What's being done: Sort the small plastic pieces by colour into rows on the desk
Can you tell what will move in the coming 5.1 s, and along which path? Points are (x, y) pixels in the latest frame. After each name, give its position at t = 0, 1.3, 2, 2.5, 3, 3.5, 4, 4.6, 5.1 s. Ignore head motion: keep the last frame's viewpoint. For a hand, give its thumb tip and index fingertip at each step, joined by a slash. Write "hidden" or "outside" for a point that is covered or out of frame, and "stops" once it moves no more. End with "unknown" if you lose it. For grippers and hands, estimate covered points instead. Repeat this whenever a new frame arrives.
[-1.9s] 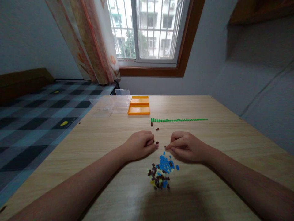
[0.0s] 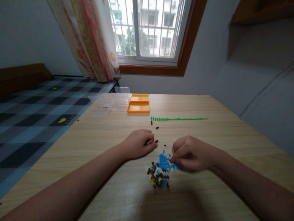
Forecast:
small bunch of brown plastic pieces: (171, 161) (175, 152) (162, 144) (158, 142) (158, 142) (158, 142) (158, 142) hidden hidden
small brown plastic brick: hidden hidden hidden hidden hidden (157, 165) (157, 165) (156, 148) (156, 148)
left hand: (156, 145)/(147, 146) (155, 145)/(147, 147) (154, 139)/(145, 142) (154, 144)/(144, 143) (157, 145)/(147, 146) (153, 163)/(144, 152) (153, 149)/(144, 147) (153, 169)/(147, 154) (150, 166)/(146, 152)
right hand: (179, 162)/(172, 167) (180, 146)/(177, 147) (166, 146)/(162, 146) (170, 144)/(167, 145) (169, 151)/(163, 151) (169, 167)/(160, 169) (169, 168)/(159, 169) (164, 152)/(158, 152) (166, 166)/(158, 168)

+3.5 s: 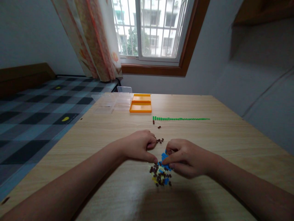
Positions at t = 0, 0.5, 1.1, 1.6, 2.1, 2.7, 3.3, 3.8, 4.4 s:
small brown plastic brick: (159, 163) (159, 163) (159, 146) stops
narrow brown plastic brick: hidden hidden hidden hidden hidden (154, 168) (155, 167) (156, 157) (156, 159)
dark brown plastic brick: hidden hidden hidden hidden hidden (151, 170) (151, 170) (152, 170) (153, 156)
left hand: (155, 162)/(147, 150) (155, 148)/(146, 145) (156, 167)/(149, 152) (153, 164)/(149, 151) (152, 163)/(147, 148) (150, 170)/(148, 152) (147, 166)/(148, 152) (148, 171)/(149, 154) (148, 171)/(148, 154)
right hand: (172, 166)/(162, 167) (171, 166)/(161, 167) (166, 150)/(160, 151) (168, 164)/(161, 166) (166, 164)/(157, 165) (165, 172)/(155, 173) (165, 170)/(156, 170) (164, 173)/(155, 173) (164, 161)/(155, 161)

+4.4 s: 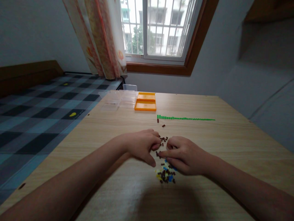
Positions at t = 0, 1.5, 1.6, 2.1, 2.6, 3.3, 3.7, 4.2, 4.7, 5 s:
left hand: (152, 168)/(153, 151) (159, 144)/(151, 140) (160, 147)/(151, 141) (160, 149)/(151, 139) (160, 146)/(150, 139) (161, 143)/(151, 139) (161, 142)/(150, 138) (159, 146)/(150, 139) (156, 157)/(151, 145) (157, 156)/(151, 145)
right hand: (169, 159)/(160, 159) (173, 155)/(164, 155) (175, 161)/(165, 164) (171, 164)/(163, 167) (168, 156)/(162, 155) (160, 171)/(161, 172) (162, 157)/(162, 161) (171, 141)/(168, 142) (172, 167)/(165, 164) (174, 163)/(168, 165)

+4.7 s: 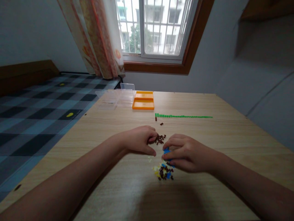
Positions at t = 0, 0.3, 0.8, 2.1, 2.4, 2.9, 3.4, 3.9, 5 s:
tiny brown plastic piece: hidden hidden hidden hidden hidden (171, 169) (166, 133) (165, 129) (165, 129)
left hand: (154, 155)/(149, 143) (155, 154)/(149, 143) (162, 159)/(150, 153) (159, 137)/(149, 142) (159, 136)/(148, 142) (159, 136)/(147, 142) (159, 135)/(148, 141) (158, 134)/(147, 140) (159, 136)/(147, 142)
right hand: (170, 164)/(163, 161) (172, 160)/(166, 162) (177, 163)/(170, 166) (174, 157)/(168, 159) (172, 174)/(171, 170) (172, 171)/(173, 171) (169, 137)/(167, 137) (173, 163)/(169, 164) (172, 172)/(171, 172)

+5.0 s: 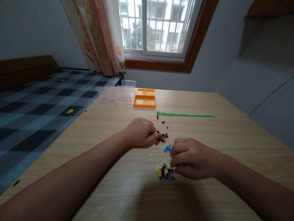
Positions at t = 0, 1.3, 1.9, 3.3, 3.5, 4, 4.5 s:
left hand: (160, 135)/(148, 140) (160, 135)/(148, 140) (160, 135)/(148, 140) (159, 138)/(146, 140) (158, 146)/(144, 141) (160, 139)/(146, 140) (160, 151)/(148, 148)
right hand: (174, 171)/(172, 171) (176, 172)/(172, 170) (175, 170)/(171, 167) (172, 132)/(167, 131) (176, 132)/(171, 129) (174, 134)/(167, 127) (177, 139)/(173, 139)

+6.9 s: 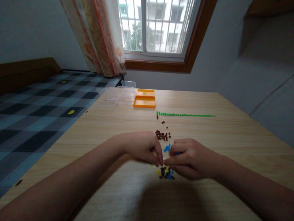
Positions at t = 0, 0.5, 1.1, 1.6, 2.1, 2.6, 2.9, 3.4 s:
left hand: (157, 166)/(163, 166) (160, 164)/(167, 163) (156, 163)/(162, 165) (155, 168)/(158, 170) (158, 169)/(159, 166) (156, 168)/(158, 168) (155, 171)/(153, 161) (155, 171)/(152, 160)
right hand: (172, 168)/(166, 168) (177, 163)/(173, 167) (175, 169)/(168, 171) (175, 173)/(167, 174) (174, 168)/(168, 171) (175, 168)/(168, 170) (176, 168)/(169, 170) (175, 169)/(170, 172)

